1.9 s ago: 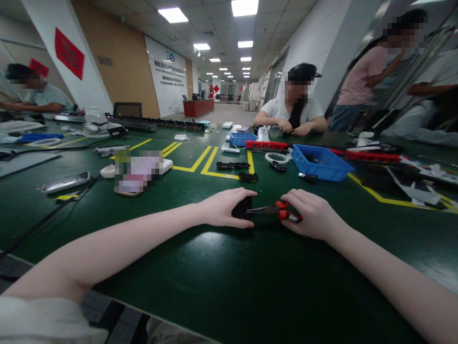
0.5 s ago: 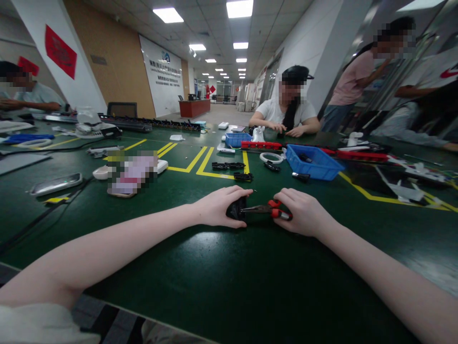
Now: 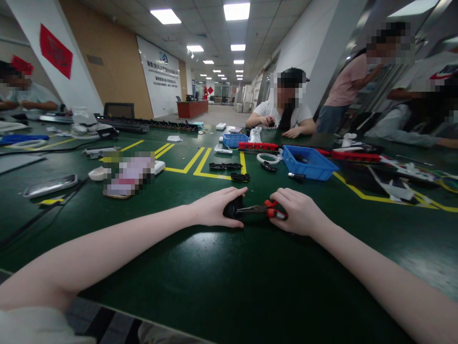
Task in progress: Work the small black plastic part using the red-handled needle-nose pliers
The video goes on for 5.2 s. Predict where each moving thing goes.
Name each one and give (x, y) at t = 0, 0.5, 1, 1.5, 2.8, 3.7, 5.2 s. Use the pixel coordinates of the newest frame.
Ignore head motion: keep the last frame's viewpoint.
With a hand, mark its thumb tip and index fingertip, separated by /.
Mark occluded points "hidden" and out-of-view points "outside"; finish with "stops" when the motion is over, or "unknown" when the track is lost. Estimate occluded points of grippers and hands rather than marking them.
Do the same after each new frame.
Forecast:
left hand: (241, 228)/(251, 187) (242, 226)/(249, 190) (241, 226)/(254, 191) (240, 226)/(253, 193) (240, 226)/(254, 195) (241, 225)/(255, 196) (233, 218)/(253, 190)

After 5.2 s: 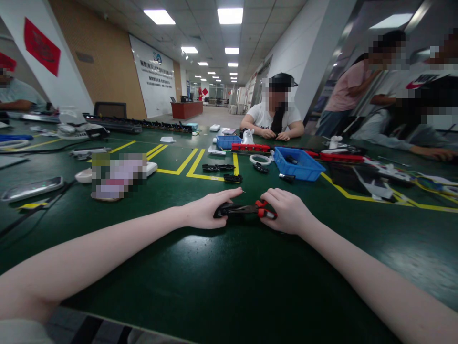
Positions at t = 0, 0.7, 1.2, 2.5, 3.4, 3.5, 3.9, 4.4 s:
left hand: (225, 218)/(244, 190) (230, 217)/(240, 201) (232, 219)/(230, 215) (230, 220)/(239, 204) stops

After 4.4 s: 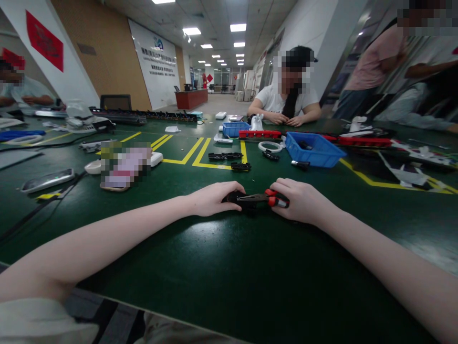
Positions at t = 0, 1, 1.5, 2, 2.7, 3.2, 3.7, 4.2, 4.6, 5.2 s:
red-handled needle-nose pliers: (266, 198) (266, 197) (267, 197) (266, 197) (267, 197) (268, 193) (271, 188) (269, 195) (265, 201) (263, 202)
small black plastic part: (233, 198) (232, 198) (232, 197) (233, 197) (232, 195) (236, 200) (236, 200) (233, 201) (231, 205) (232, 208)
left hand: (240, 209)/(245, 195) (243, 210)/(242, 198) (242, 209)/(241, 197) (242, 209)/(237, 195) (241, 205)/(235, 193) (244, 214)/(229, 197) (243, 216)/(228, 193) (238, 217)/(251, 188) (234, 218)/(251, 195) (239, 223)/(255, 199)
right hand: (273, 203)/(271, 195) (272, 202)/(270, 190) (272, 203)/(271, 193) (272, 203)/(272, 194) (273, 202)/(270, 190) (269, 201)/(270, 188) (272, 196)/(270, 179) (267, 203)/(269, 190) (265, 210)/(266, 194) (263, 210)/(265, 194)

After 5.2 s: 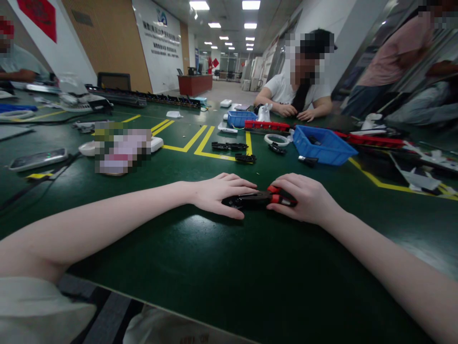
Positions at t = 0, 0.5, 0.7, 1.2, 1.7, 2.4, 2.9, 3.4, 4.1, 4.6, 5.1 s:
left hand: (242, 217)/(260, 193) (242, 214)/(258, 195) (241, 214)/(258, 195) (242, 215)/(258, 195) (243, 215)/(258, 195) (243, 217)/(259, 190) (241, 218)/(256, 191) (241, 211)/(257, 183) (242, 204)/(256, 184) (243, 206)/(255, 185) (244, 202)/(254, 190)

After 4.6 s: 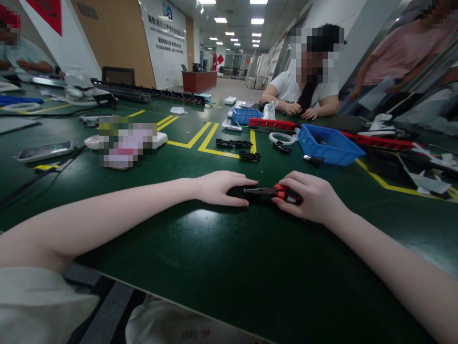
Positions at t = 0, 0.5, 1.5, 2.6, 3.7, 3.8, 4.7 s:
left hand: (247, 204)/(260, 183) (248, 199)/(259, 188) (248, 197)/(259, 181) (249, 201)/(252, 184) (249, 205)/(241, 194) stops

